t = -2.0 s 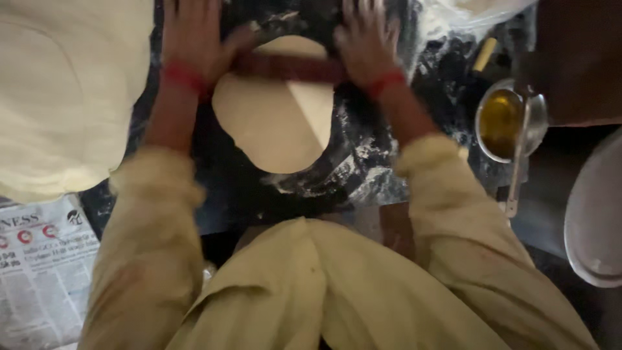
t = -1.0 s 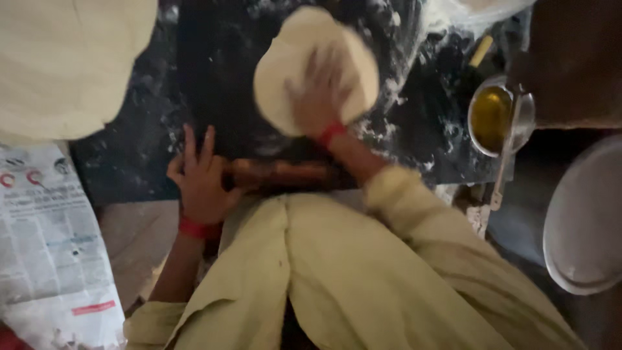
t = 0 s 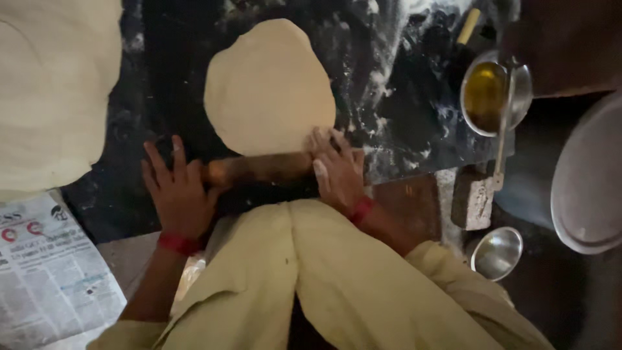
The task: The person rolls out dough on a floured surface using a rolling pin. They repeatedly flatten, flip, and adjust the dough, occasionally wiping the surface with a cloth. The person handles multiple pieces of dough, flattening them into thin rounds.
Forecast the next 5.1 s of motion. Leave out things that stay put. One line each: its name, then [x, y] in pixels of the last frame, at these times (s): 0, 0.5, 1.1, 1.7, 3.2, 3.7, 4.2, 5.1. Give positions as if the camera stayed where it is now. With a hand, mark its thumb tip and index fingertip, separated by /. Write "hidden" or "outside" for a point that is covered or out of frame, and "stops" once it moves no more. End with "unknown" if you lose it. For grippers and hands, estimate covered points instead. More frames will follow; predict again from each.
wooden rolling pin: [262, 169] [282, 171] [305, 173] [267, 176] [262, 51] [311, 144] [220, 46] [273, 60]
thin dough round: [269, 89] [269, 89] [269, 88] [283, 93] [262, 92] stops

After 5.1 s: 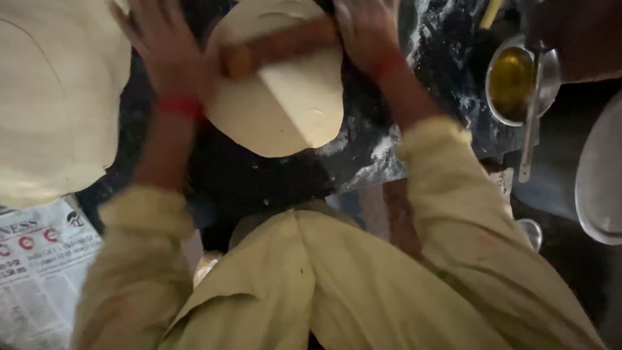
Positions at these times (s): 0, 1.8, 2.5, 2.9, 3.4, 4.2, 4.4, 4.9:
wooden rolling pin: [280, 46] [294, 166] outside outside stops
thin dough round: [276, 80] [13, 20] [16, 78] stops
left hand: [233, 26]/outside outside [214, 169]/[182, 149] [274, 224]/[267, 207] [188, 255]/[170, 259] [204, 167]/[166, 160] [211, 162]/[148, 160] [207, 159]/[158, 162]
right hand: [340, 11]/outside [296, 157]/[297, 123] unknown

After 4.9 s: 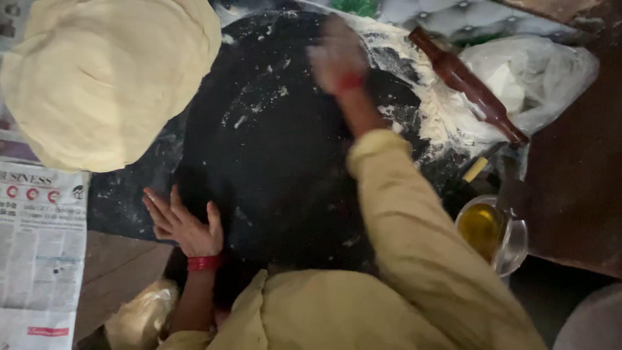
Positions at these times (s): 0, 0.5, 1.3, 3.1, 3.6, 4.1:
purple checked cloth: hidden hidden outside outside [198, 261] [202, 287]
left hand: [210, 200]/[171, 186] [337, 165]/[336, 137] [279, 122]/[300, 94] outside outside [140, 342]/[103, 334]
right hand: [307, 45]/[325, 21] [463, 85]/[446, 76] [301, 141]/[309, 107] [292, 307]/[283, 298] unknown

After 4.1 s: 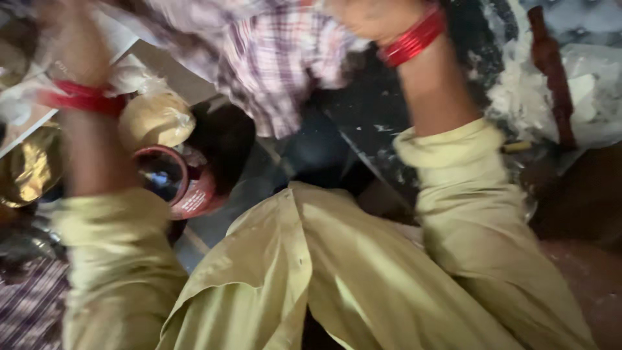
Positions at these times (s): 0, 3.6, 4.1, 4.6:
purple checked cloth: [267, 53] outside [368, 17] [437, 13]
left hand: [199, 54]/[178, 34] [210, 40]/[212, 39] [234, 44]/[236, 42] [276, 78]/[276, 72]
right hand: [340, 24]/[334, 16] outside [412, 18]/[398, 6] [472, 38]/[463, 24]

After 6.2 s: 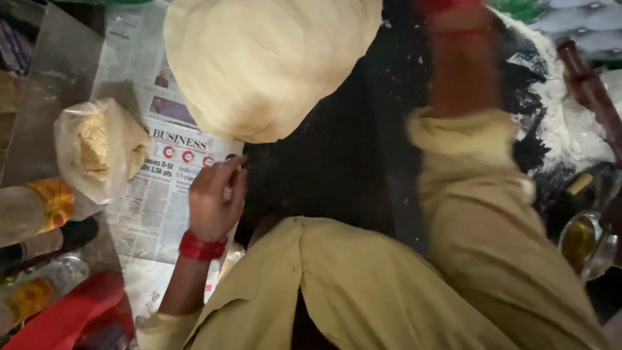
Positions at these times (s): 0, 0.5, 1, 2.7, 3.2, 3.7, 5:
purple checked cloth: hidden hidden hidden [448, 79] hidden hidden [158, 174]
left hand: [242, 173]/[243, 161] [250, 173]/[252, 161] [263, 168]/[266, 153] [273, 241]/[273, 227] [256, 228]/[257, 214] [270, 214]/[272, 200] [218, 107]/[188, 87]

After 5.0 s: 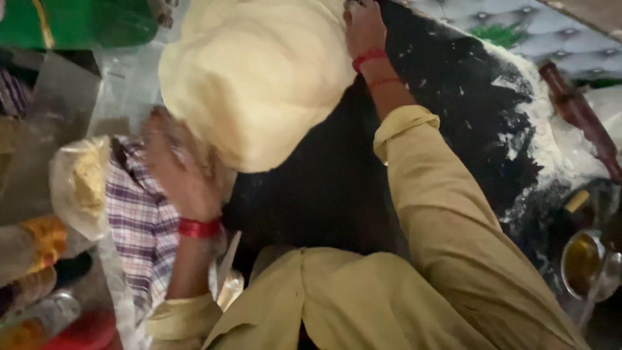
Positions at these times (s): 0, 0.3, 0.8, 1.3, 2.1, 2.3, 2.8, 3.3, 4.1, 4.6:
thin dough round: [267, 73] [267, 73] [281, 60] [386, 125] [455, 184] [455, 184] [455, 184] [455, 184] [455, 184] hidden
thin dough round: hidden hidden hidden hidden [258, 97] [258, 97] [248, 90] [342, 160] [453, 221] [449, 198]
purple checked cloth: [141, 228] [141, 228] [141, 228] [141, 228] [141, 228] [141, 228] [141, 228] [141, 228] [176, 168] [359, 218]
left hand: [212, 141]/[181, 125] [252, 127]/[245, 104] [250, 28]/[256, 10] [407, 130]/[389, 93] [270, 186]/[243, 163] [255, 161]/[233, 134] [187, 79]/[187, 59] [355, 156]/[334, 118] [162, 163]/[132, 158] [340, 277]/[354, 261]
right hand: [348, 2]/outside [346, 0]/[351, 1] [263, 57]/[257, 40] [408, 133]/[397, 95] [335, 160]/[340, 137] [286, 72]/[289, 61] [229, 96]/[210, 76] [359, 141]/[330, 100] [368, 222]/[374, 185] [386, 160]/[352, 144]

